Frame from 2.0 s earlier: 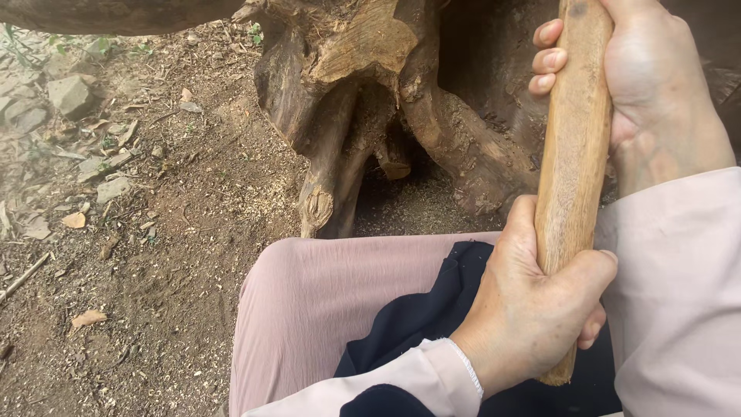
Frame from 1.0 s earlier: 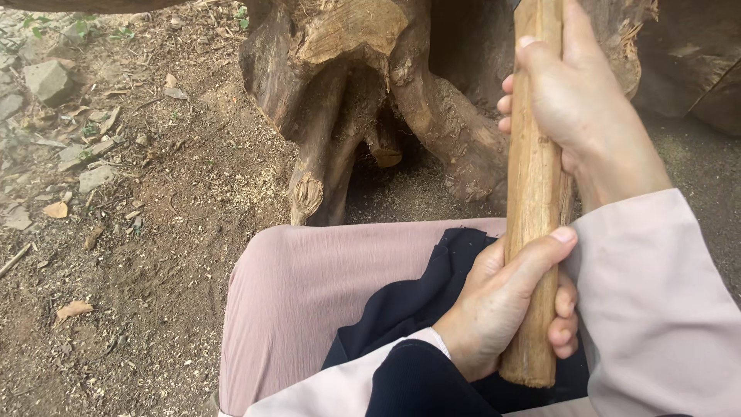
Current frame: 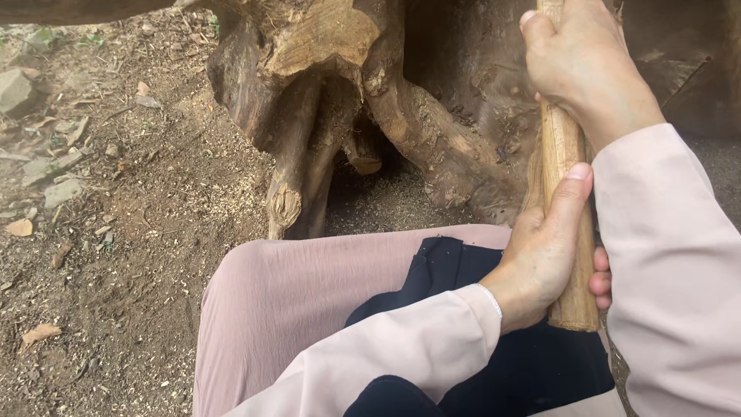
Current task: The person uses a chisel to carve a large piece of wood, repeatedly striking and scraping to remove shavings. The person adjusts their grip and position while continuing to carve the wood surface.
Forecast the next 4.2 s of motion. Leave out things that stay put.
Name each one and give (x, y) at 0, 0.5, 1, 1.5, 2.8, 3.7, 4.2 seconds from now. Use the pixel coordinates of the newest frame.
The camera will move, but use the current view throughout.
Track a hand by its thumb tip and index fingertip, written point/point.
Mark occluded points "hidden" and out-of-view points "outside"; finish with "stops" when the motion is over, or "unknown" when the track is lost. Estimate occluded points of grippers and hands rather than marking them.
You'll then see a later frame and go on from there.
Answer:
large wooden-handled chisel: (559, 116) (527, 130) (489, 121) (481, 124) (370, 140) (367, 133) (377, 138)
left hand: (577, 171)/(596, 230) (547, 193)/(539, 217) (497, 172)/(496, 191) (493, 177)/(491, 193) (357, 213)/(359, 237) (354, 220)/(357, 239) (362, 228)/(367, 246)
right hand: (530, 21)/outside (515, 49)/(531, 27) (485, 45)/(495, 32) (476, 52)/(487, 39) (392, 57)/(369, 81) (393, 61)/(368, 87) (402, 59)/(378, 81)

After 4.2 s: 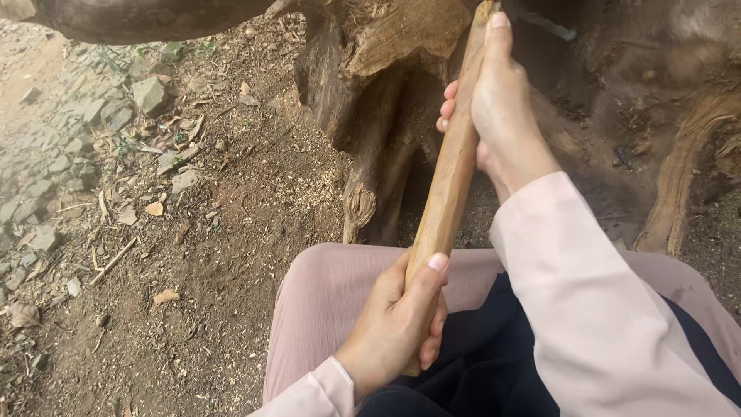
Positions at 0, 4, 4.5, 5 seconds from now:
large wooden-handled chisel: (461, 133) (566, 48) (521, 61) (520, 73)
left hand: (432, 258)/(437, 278) (576, 155)/(562, 195) (490, 227)/(462, 237) (488, 222)/(445, 225)

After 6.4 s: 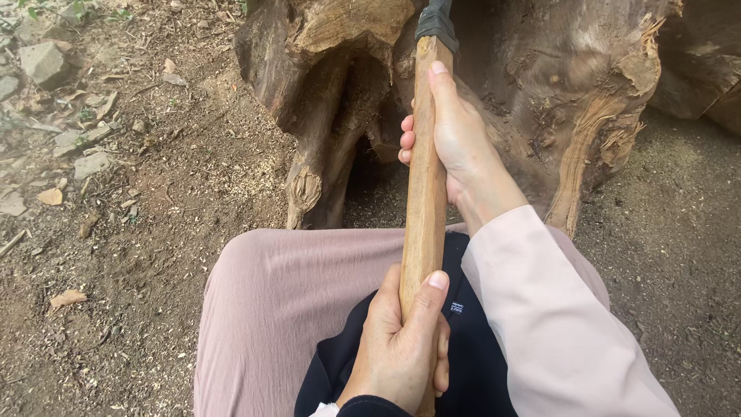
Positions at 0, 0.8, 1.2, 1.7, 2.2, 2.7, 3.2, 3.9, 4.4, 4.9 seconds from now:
large wooden-handled chisel: (426, 156) (421, 147) (412, 142) (392, 201) (373, 199) (396, 207) (492, 225) (504, 233) (427, 221) (423, 214)
left hand: (437, 272)/(443, 290) (439, 248)/(431, 283) (426, 243)/(420, 282) (396, 317)/(399, 349) (378, 314)/(385, 348) (398, 314)/(436, 366) (588, 342)/(589, 311) (609, 384)/(617, 356) (517, 347)/(497, 319) (498, 347)/(488, 319)
right hand: (439, 64)/(416, 98) (436, 43)/(407, 84) (430, 43)/(403, 83) (405, 120)/(381, 145) (388, 114)/(362, 138) (380, 126)/(386, 133) (418, 133)/(441, 134) (421, 133)/(437, 144) (392, 122)/(377, 157) (382, 118)/(365, 143)

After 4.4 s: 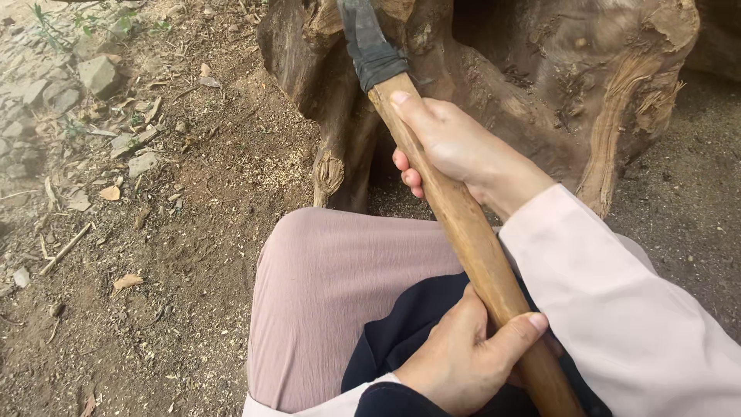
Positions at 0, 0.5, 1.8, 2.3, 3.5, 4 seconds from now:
large wooden-handled chisel: (449, 197) (445, 191) (579, 254) outside outside outside
left hand: (548, 323)/(528, 298) (528, 325)/(519, 299) outside outside outside outside
right hand: (410, 98)/(398, 136) (400, 93)/(385, 123) (557, 186)/(536, 166) outside/(610, 34) (694, 27)/(691, 76) (614, 29)/(618, 57)

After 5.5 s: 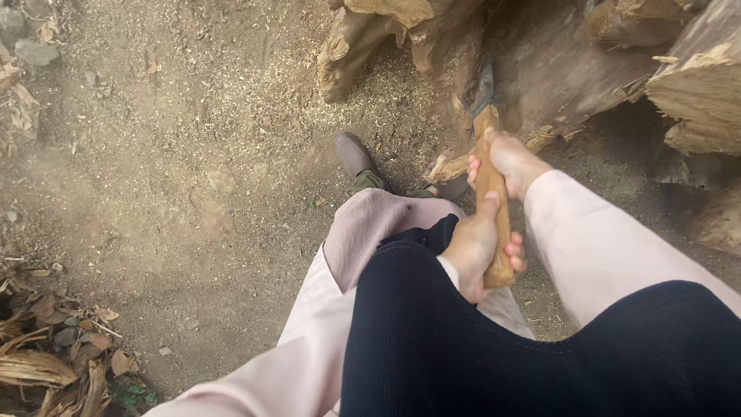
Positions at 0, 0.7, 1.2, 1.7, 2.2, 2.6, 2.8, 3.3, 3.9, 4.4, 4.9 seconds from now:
large wooden-handled chisel: (490, 174) (470, 206) (450, 221) (503, 187) (523, 191) (535, 180) (548, 182) (593, 157) (550, 151) (576, 171) (575, 171)
left hand: (495, 193)/(512, 219) (474, 244)/(487, 265) (468, 267)/(479, 286) (499, 237)/(516, 261) (515, 234)/(526, 254) (517, 253)/(535, 279) (524, 263)/(548, 286) (564, 226)/(601, 273) (531, 206)/(551, 249) (546, 222)/(581, 279) (551, 245)/(569, 296)
right hand: (489, 127)/(478, 141) (474, 167)/(466, 171) (462, 197)/(452, 200) (508, 153)/(495, 164) (548, 141)/(534, 142) (559, 141)/(555, 132) (572, 141)/(565, 128) (621, 89)/(582, 112) (574, 97)/(567, 91) (586, 110)/(591, 100) (611, 98)/(584, 104)

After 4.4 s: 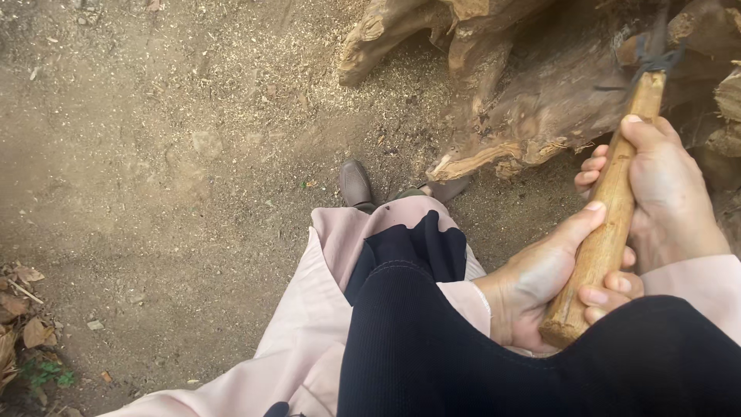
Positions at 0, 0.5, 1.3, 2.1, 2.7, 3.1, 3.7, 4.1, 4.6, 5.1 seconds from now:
large wooden-handled chisel: (618, 168) (618, 168) (543, 142) (527, 113) (563, 123) (556, 126) (553, 121) (545, 98) (540, 130) (507, 132)
left hand: (594, 207)/(623, 257) (605, 223)/(604, 275) (528, 223)/(503, 240) (579, 235)/(543, 241) (639, 218)/(601, 239) (632, 208)/(599, 228) (626, 204)/(599, 217) (621, 187)/(578, 197) (588, 189)/(581, 200) (572, 200)/(556, 208)
right hand: (628, 120)/(628, 114) (650, 113)/(621, 117) (578, 109)/(534, 119) (542, 77)/(508, 93) (578, 93)/(540, 114) (570, 92)/(529, 110) (550, 67)/(511, 87) (545, 50)/(515, 72) (514, 65)/(493, 95) (490, 69)/(463, 98)

